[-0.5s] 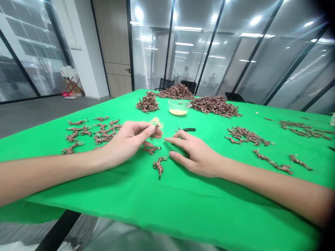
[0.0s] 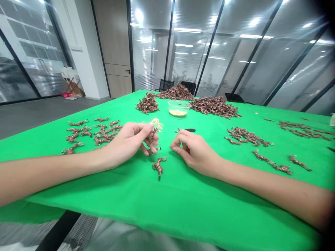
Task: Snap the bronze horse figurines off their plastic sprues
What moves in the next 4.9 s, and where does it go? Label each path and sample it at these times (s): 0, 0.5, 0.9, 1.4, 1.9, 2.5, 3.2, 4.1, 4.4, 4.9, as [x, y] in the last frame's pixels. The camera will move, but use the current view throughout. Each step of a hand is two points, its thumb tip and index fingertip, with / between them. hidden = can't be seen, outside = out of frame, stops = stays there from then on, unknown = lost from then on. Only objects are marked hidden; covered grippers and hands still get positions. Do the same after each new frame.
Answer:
bronze figurine piece with pale prongs: [154, 130] [157, 137] [163, 141] [166, 149] [168, 154] [167, 157] [167, 161] [166, 168] [166, 167] [165, 164]
left hand: [159, 124]/[158, 141] [166, 138]/[163, 144] [169, 148]/[169, 144] [170, 162]/[173, 160] [172, 170]/[171, 169] [174, 174]/[163, 175] [175, 181]/[166, 179] [175, 189]/[161, 175] [174, 186]/[161, 172] [171, 183]/[159, 169]
right hand: [175, 149]/[173, 150] [174, 148]/[176, 150] [175, 147]/[176, 150] [172, 153]/[174, 159] [174, 153]/[173, 159] [172, 156]/[173, 161] [174, 162]/[173, 167] [171, 171]/[179, 179] [163, 170]/[176, 177] [166, 169]/[174, 175]

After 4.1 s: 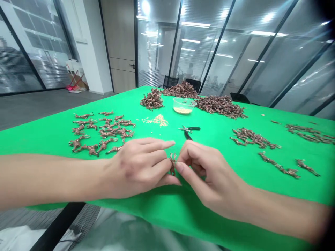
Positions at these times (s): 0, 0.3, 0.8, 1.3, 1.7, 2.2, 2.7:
bronze figurine piece with pale prongs: [173, 164] [172, 163] [171, 160] [168, 148] [166, 140] [166, 143] [166, 145]
left hand: [181, 185]/[167, 170] [180, 182]/[167, 167] [177, 179]/[165, 164] unknown
right hand: [178, 167]/[186, 175] [170, 166]/[182, 173] [173, 164]/[180, 171] [186, 167]/[179, 169] [180, 171]/[179, 175] [183, 163]/[182, 167] [180, 158]/[174, 155]

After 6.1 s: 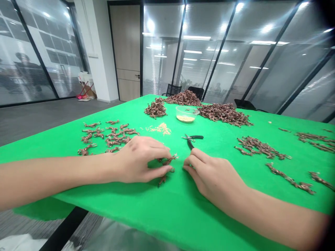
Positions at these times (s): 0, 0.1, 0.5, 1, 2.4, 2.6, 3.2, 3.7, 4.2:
bronze figurine piece with pale prongs: hidden [169, 159] [170, 150] [178, 159] [178, 165] stops

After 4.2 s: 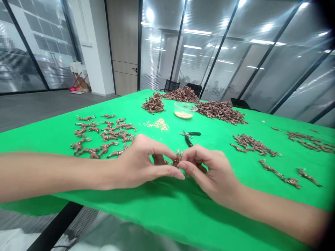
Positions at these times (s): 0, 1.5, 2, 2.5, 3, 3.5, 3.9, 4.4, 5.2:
left hand: [183, 178]/[178, 168] [178, 173]/[175, 163] [175, 170]/[175, 163] [177, 170]/[173, 160] [178, 171]/[175, 160] [179, 170]/[174, 161] [180, 171]/[176, 163] [177, 173]/[175, 163] [179, 169]/[175, 160]
right hand: [180, 163]/[183, 168] [178, 162]/[181, 170] [174, 158]/[180, 169] [183, 164]/[182, 163] [183, 161]/[182, 163] [183, 161]/[182, 161] [183, 162]/[182, 163] [175, 161]/[183, 175] [185, 160]/[182, 160]

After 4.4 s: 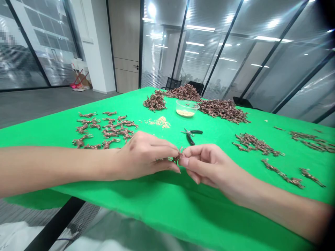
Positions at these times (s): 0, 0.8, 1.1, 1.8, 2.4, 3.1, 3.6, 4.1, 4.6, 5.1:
right hand: [178, 159]/[186, 173] [187, 158]/[185, 158] [186, 158]/[183, 159] [185, 157]/[184, 159] [185, 159]/[187, 163] [181, 160]/[184, 171] [187, 159]/[184, 158] [187, 165]/[183, 160] [187, 158]/[185, 161] [179, 162]/[189, 177]

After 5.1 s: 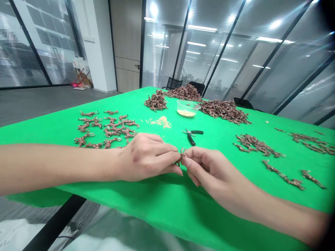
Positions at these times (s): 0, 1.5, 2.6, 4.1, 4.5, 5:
bronze figurine piece with pale prongs: [180, 159] [179, 156] [182, 160] [181, 154] [182, 157] [180, 152]
left hand: [183, 174]/[174, 163] [182, 170]/[177, 161] [183, 172]/[178, 163] [184, 169]/[175, 159] [179, 161]/[177, 161] [182, 165]/[186, 142]
right hand: [180, 162]/[190, 176] [188, 168]/[185, 159] [180, 167]/[187, 175] [183, 160]/[187, 170] [177, 163]/[189, 171] [183, 156]/[183, 165]

